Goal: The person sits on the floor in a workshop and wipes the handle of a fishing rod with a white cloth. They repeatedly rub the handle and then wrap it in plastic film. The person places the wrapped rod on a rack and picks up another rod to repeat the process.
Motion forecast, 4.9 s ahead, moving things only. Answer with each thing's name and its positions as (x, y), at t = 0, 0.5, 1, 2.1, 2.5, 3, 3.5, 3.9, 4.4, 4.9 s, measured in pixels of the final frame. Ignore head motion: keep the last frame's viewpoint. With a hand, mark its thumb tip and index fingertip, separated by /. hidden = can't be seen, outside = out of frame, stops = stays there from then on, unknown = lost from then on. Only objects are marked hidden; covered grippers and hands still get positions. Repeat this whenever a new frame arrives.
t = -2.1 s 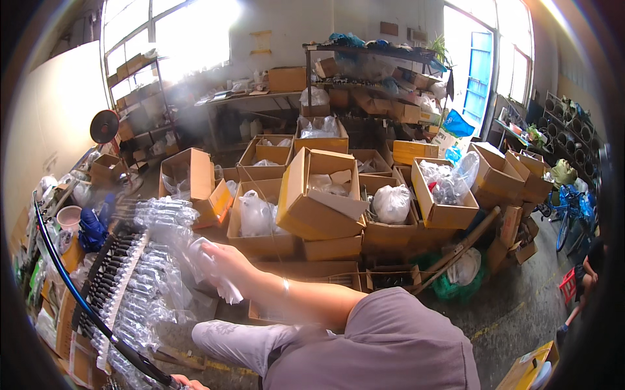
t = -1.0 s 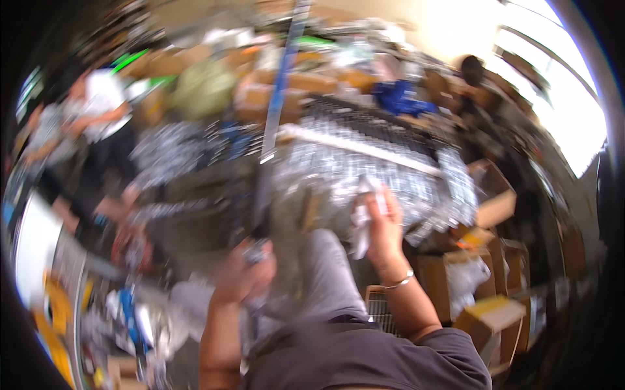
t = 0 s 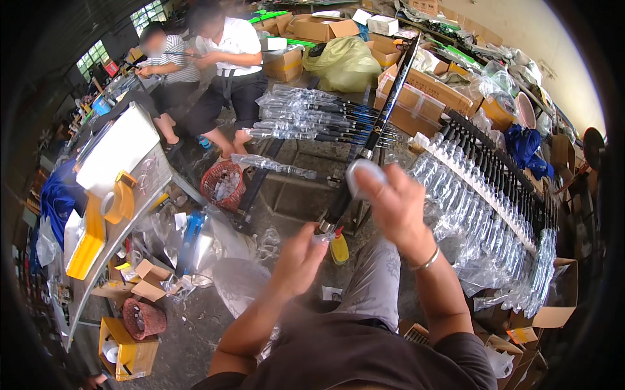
black and blue fishing rod with plastic-wrapped butt: (355, 175) (348, 169) (342, 173) (325, 176) (321, 189) (314, 184) (316, 193) (317, 187) (322, 179) (322, 190)
white cloth: (362, 177) (327, 207) (335, 183) (312, 218) (325, 182) (307, 228) (324, 190) (324, 194) (309, 213) (325, 183)
left hand: (327, 244)/(325, 229) (318, 239)/(307, 223) (304, 242)/(293, 222) (292, 249)/(308, 246) (287, 253)/(313, 259) (276, 254)/(313, 269) (277, 255)/(312, 273) (286, 252)/(304, 262) (301, 255)/(295, 247) (297, 254)/(289, 240)
right hand: (366, 196)/(354, 177) (346, 214)/(330, 195) (343, 208)/(325, 190) (328, 218)/(310, 204) (336, 201)/(317, 183) (323, 225)/(301, 214) (331, 207)/(310, 189) (328, 209)/(308, 195) (325, 218)/(301, 205) (334, 202)/(313, 184)

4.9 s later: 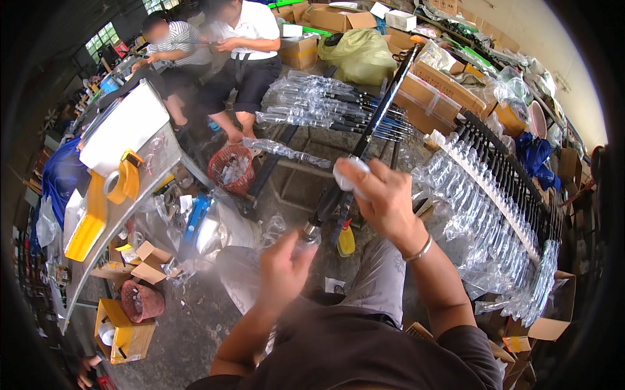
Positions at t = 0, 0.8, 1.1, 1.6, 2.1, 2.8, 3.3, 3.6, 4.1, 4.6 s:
black and blue fishing rod with plastic-wrapped butt: (342, 179) (342, 175) (328, 171) (329, 177) (330, 181) (338, 191) (333, 194) (334, 198) (312, 215) (227, 249)
white cloth: (349, 173) (330, 203) (320, 216) (336, 175) (333, 195) (331, 219) (357, 183) (341, 192) (325, 213) (229, 224)
left hand: (312, 245)/(304, 229) (298, 246)/(290, 225) (304, 249)/(296, 229) (300, 252)/(308, 243) (293, 249)/(319, 254) (299, 256)/(325, 262) (298, 256)/(323, 263) (300, 256)/(324, 264) (294, 257)/(315, 260) (240, 300)/(262, 297)
right hand: (355, 193)/(337, 172) (350, 205)/(331, 190) (338, 214)/(315, 201) (345, 188)/(327, 170) (339, 209)/(320, 191) (346, 225)/(321, 214) (355, 196)/(337, 175) (350, 203)/(328, 189) (340, 207)/(315, 190) (224, 244)/(213, 234)

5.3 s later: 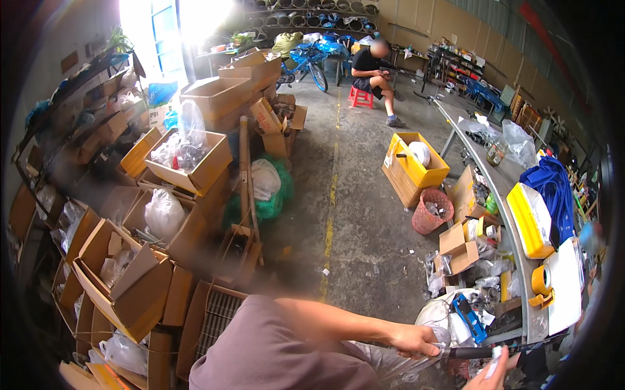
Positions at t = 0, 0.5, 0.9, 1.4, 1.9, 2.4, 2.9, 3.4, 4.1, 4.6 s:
black and blue fishing rod with plastic-wrapped butt: (477, 352) (475, 361) (473, 379) outside outside outside outside outside outside outside
white cloth: (494, 361) (492, 366) (492, 388) outside outside outside outside outside outside outside
left hand: (441, 353)/(422, 357) (440, 362)/(422, 364) (439, 372)/(426, 371) outside/(447, 384) outside outside outside outside outside (441, 389)/(437, 386)
right hand: (490, 356)/(496, 346) (487, 364)/(495, 356) (487, 387)/(503, 374) outside outside unknown

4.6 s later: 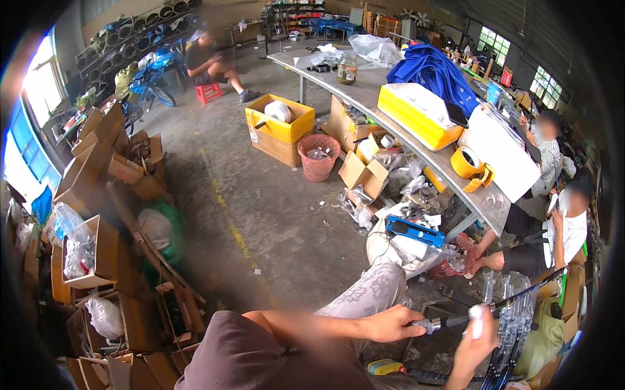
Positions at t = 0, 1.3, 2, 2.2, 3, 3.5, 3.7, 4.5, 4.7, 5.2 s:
black and blue fishing rod with plastic-wrapped butt: (464, 317) (465, 316) (466, 323) (465, 325) (473, 327) (470, 332) (472, 331) (469, 351) (468, 337) (510, 303)
white cloth: (477, 320) (485, 318) (488, 324) (464, 334) (496, 328) (479, 341) (499, 333) (488, 355) (487, 361) (445, 373)
left hand: (423, 331)/(419, 328) (422, 328)/(408, 338) (424, 331)/(406, 343) (424, 332)/(406, 344) (429, 333)/(422, 348) (429, 335)/(421, 351) (428, 337)/(420, 352) (429, 346)/(419, 364) (425, 338)/(416, 353) (473, 316)/(469, 328)
right hand: (477, 321)/(487, 305) (482, 322)/(491, 306) (484, 326)/(495, 310) (472, 332)/(483, 316) (493, 331)/(504, 314) (487, 340)/(498, 325) (498, 334)/(507, 320) (488, 355)/(501, 341) (491, 355)/(505, 345) (440, 367)/(437, 369)

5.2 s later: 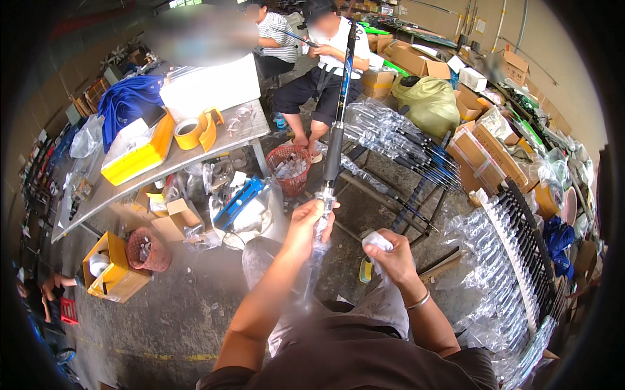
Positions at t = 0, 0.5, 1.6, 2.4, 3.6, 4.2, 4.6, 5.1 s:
black and blue fishing rod with plastic-wrapped butt: (334, 151) (373, 154) (540, 317) (539, 328) hidden hidden hidden hidden
white cloth: (376, 242) hidden hidden hidden (377, 162) (250, 122) stops
left hand: (320, 200)/(336, 205) (373, 198)/(377, 196) (330, 236)/(328, 231) (339, 251)/(338, 246) (302, 267)/(295, 256) (239, 311)/(234, 312) (270, 358)/(269, 364) (293, 342)/(292, 348)
right hand: (363, 248)/(367, 248) (359, 263)/(370, 246) (526, 332)/(524, 335) (528, 339)/(530, 342) (393, 173)/(385, 160) (277, 138)/(273, 118) (296, 129)/(290, 107) (325, 144)/(313, 123)

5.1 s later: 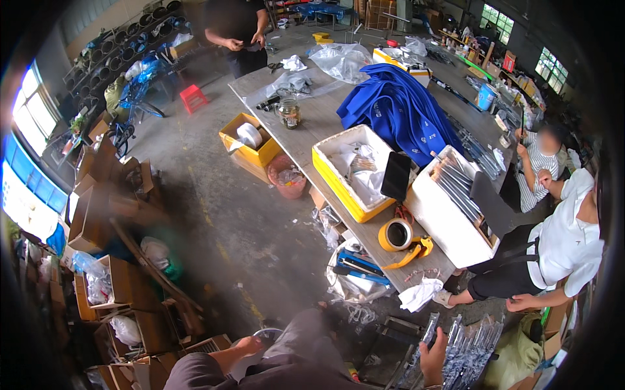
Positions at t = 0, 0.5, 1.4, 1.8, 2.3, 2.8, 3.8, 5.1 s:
left hand: (264, 347)/(259, 345) (265, 341)/(261, 340) (243, 319)/(244, 322) (188, 314)/(183, 311) (203, 304)/(198, 302) (128, 275)/(126, 279) (147, 239)/(150, 241) (210, 81)/(210, 82)
right hand: (421, 347)/(440, 329) (409, 362)/(425, 346) (389, 374)/(398, 367) (376, 357)/(381, 353) (374, 342)/(379, 341) (354, 305)/(352, 306) (219, 129)/(220, 129) (261, 94)/(262, 97)

